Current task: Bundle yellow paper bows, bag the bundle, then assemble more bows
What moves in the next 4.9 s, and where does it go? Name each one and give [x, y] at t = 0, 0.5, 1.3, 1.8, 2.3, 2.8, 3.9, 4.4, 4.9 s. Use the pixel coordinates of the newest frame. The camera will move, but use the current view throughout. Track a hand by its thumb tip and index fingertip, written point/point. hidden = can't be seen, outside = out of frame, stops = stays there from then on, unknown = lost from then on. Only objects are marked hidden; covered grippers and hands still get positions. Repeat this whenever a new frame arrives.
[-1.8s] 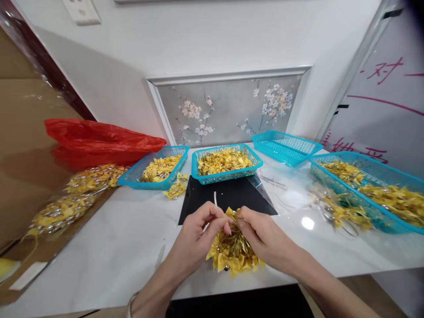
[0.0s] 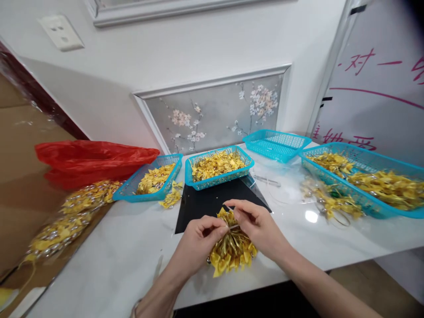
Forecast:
bundle of yellow bows tied with gold string: [232, 242] [233, 241] [233, 234] [229, 235] [229, 236] [228, 236] [225, 235] [225, 234] [222, 231]
left hand: [228, 229]/[229, 238] [227, 231]/[233, 236] [228, 232]/[229, 234] [222, 235]/[233, 242] [224, 232]/[234, 238] [221, 231]/[233, 233] [221, 233]/[231, 234] [221, 229]/[230, 232] [215, 227]/[224, 219]
right hand: [235, 212]/[223, 206] [232, 213]/[216, 207] [221, 285]/[197, 291] [229, 237]/[228, 232] [228, 237]/[229, 218] [229, 223]/[229, 223] [230, 224]/[231, 231] [231, 222]/[228, 228] [229, 219]/[225, 228]

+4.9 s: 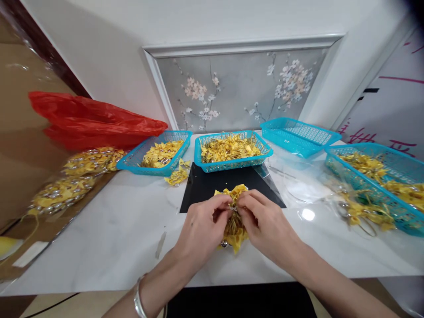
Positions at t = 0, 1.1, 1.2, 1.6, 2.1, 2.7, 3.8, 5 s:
bundle of yellow bows tied with gold string: [233, 217] [229, 215] [229, 216] [226, 214] [224, 215] [226, 215] [227, 215] [228, 212]
left hand: [225, 212]/[236, 205] [218, 205]/[230, 194] [218, 205]/[229, 192] [216, 204]/[226, 189] [214, 205]/[225, 201] [216, 206]/[227, 210] [214, 205]/[226, 205] [214, 202]/[217, 212]
right hand: [243, 206]/[237, 214] [234, 200]/[227, 208] [232, 199]/[227, 207] [230, 200]/[224, 205] [227, 206]/[226, 214] [229, 206]/[225, 211] [241, 200]/[234, 205] [241, 199]/[240, 208]

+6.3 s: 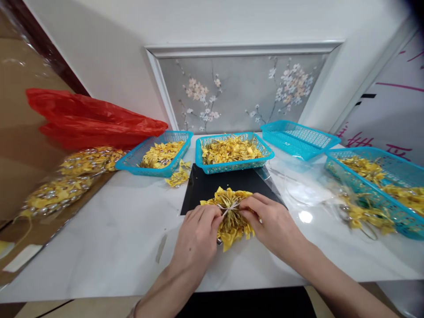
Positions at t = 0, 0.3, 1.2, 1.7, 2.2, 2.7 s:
left hand: [216, 216]/[222, 223] [214, 217]/[221, 222] [218, 206]/[225, 205] [215, 207]/[218, 217] [209, 204]/[217, 202] [196, 207]/[196, 202]
right hand: [245, 209]/[238, 212] [244, 208]/[238, 212] [243, 199]/[236, 203] [248, 201]/[246, 213] [251, 194]/[245, 192] [250, 202]/[247, 188]

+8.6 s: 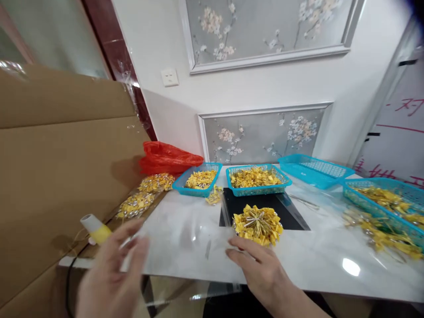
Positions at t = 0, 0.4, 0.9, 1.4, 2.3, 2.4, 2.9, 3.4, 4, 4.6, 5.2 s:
bundle of yellow bows tied with gold string: [257, 224] [257, 224] [257, 224] [257, 224] [257, 224] [257, 224] [257, 226] [237, 238] [233, 240] [232, 240] [225, 236]
clear plastic bag: [185, 247] [197, 247] [197, 251] [201, 254] [198, 249] [196, 248] [199, 242] [194, 239] [188, 235] [190, 234] [189, 227]
right hand: [245, 253]/[228, 254] [238, 255]/[225, 259] [227, 253]/[226, 252] [226, 255]/[223, 251] [240, 247]/[231, 246] [250, 235]/[240, 232] [267, 217]/[258, 220] [255, 230]/[241, 228] [250, 240]/[240, 235] [239, 238]/[231, 232] [225, 242]/[218, 235]

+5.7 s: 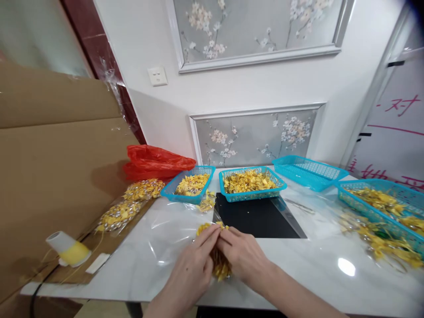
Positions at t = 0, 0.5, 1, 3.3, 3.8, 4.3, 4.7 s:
bundle of yellow bows tied with gold string: [217, 249] [213, 238] [213, 246] [210, 230] stops
clear plastic bag: [172, 247] [156, 259] hidden hidden hidden hidden hidden
clear plastic bag: hidden hidden hidden [319, 218] [315, 218] [301, 199] [268, 239]
left hand: [203, 252]/[222, 227] [219, 288]/[236, 270] [166, 273]/[160, 269] unknown
right hand: [222, 247]/[213, 245] [232, 237]/[220, 236] [226, 241]/[215, 240] [334, 220]/[311, 209] [318, 215]/[319, 213] [345, 185]/[335, 192] [312, 207]/[310, 223]

